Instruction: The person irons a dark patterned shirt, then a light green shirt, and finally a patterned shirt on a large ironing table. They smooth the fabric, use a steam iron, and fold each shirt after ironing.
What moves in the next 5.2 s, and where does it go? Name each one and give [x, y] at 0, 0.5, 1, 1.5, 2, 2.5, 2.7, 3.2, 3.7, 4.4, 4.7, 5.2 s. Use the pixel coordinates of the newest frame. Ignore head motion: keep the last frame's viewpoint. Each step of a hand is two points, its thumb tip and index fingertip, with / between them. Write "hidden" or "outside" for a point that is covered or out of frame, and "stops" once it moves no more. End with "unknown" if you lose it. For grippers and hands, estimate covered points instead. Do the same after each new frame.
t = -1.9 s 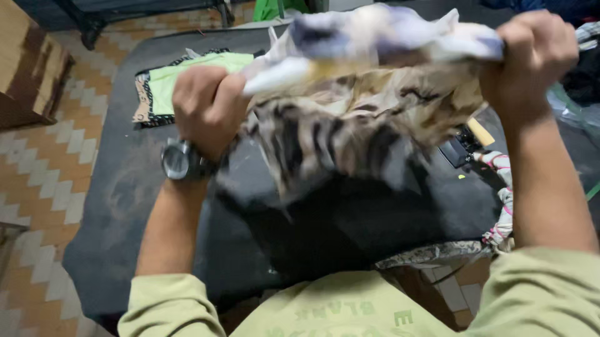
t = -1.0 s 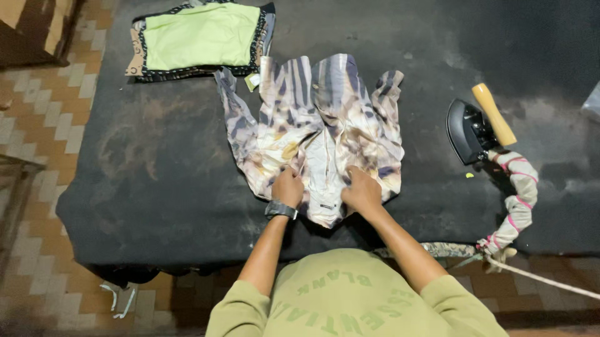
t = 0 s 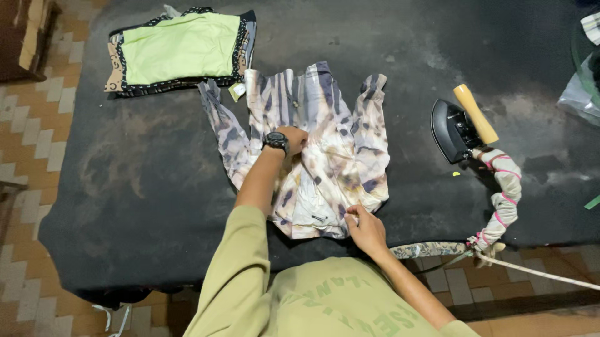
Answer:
beige and purple patterned shirt: [307, 154] [306, 157] [304, 153] [304, 154] [301, 145] [352, 183] [341, 194] [318, 175] [314, 175] [315, 188] [317, 193] [322, 185]
left hand: [307, 145]/[307, 144] [311, 149]/[309, 144] [304, 156]/[307, 147] [266, 204]/[270, 193] [244, 178]/[242, 164] [176, 209]/[131, 185] [195, 148]/[177, 139] [226, 216]/[209, 208] [268, 220]/[255, 225] [262, 274]/[261, 264] [266, 273]/[252, 270] [274, 151]/[265, 142]
right hand: [347, 216]/[350, 211] [342, 219]/[344, 191] [336, 207]/[342, 192] [363, 200]/[368, 194] [381, 168]/[380, 152] [524, 138]/[550, 119] [481, 107]/[488, 90] [421, 191]/[437, 178] [394, 187]/[403, 191] [388, 250]/[383, 249] [393, 268]/[404, 254] [352, 142]/[358, 125]

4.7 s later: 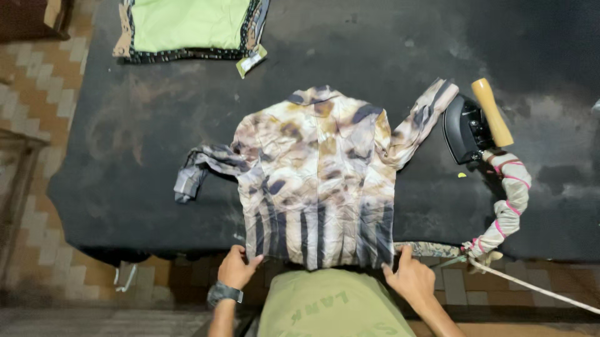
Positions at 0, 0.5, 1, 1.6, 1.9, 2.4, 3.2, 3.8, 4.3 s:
beige and purple patterned shirt: [317, 178] [321, 171] [320, 166] [324, 168] [320, 168] [317, 171] [315, 167] [311, 169] [310, 170]
left hand: [258, 251]/[245, 246] [276, 131]/[269, 121] [292, 101]/[287, 99] [300, 133]/[294, 124] [300, 150]/[300, 148] [275, 151]/[263, 144] [267, 145]/[261, 150] [262, 135]/[257, 137] [287, 160]/[268, 146]
right hand: [383, 261]/[398, 248] [358, 129]/[366, 112] [338, 100]/[344, 98] [425, 131]/[436, 138] [430, 126]/[432, 130] [384, 140]/[376, 131] [394, 115]/[397, 113] [382, 124]/[388, 122] [380, 134]/[390, 120]

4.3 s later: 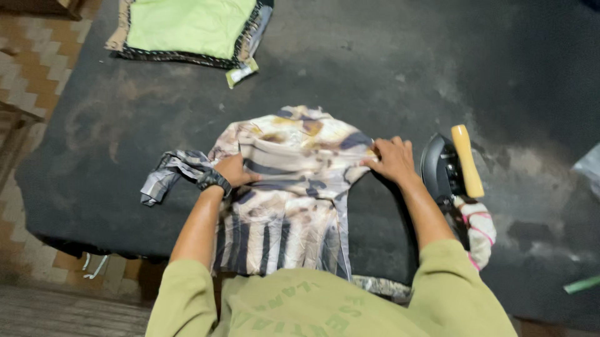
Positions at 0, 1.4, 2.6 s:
beige and purple patterned shirt: [286, 189] [285, 198] [291, 201]
black steam iron with wooden handle: [450, 168] [319, 203] [341, 155]
left hand: [264, 176]/[249, 159] [261, 162]/[260, 141] [285, 123]/[282, 122]
right hand: [360, 163]/[372, 151] [334, 204]/[343, 188] [346, 166]/[363, 151]

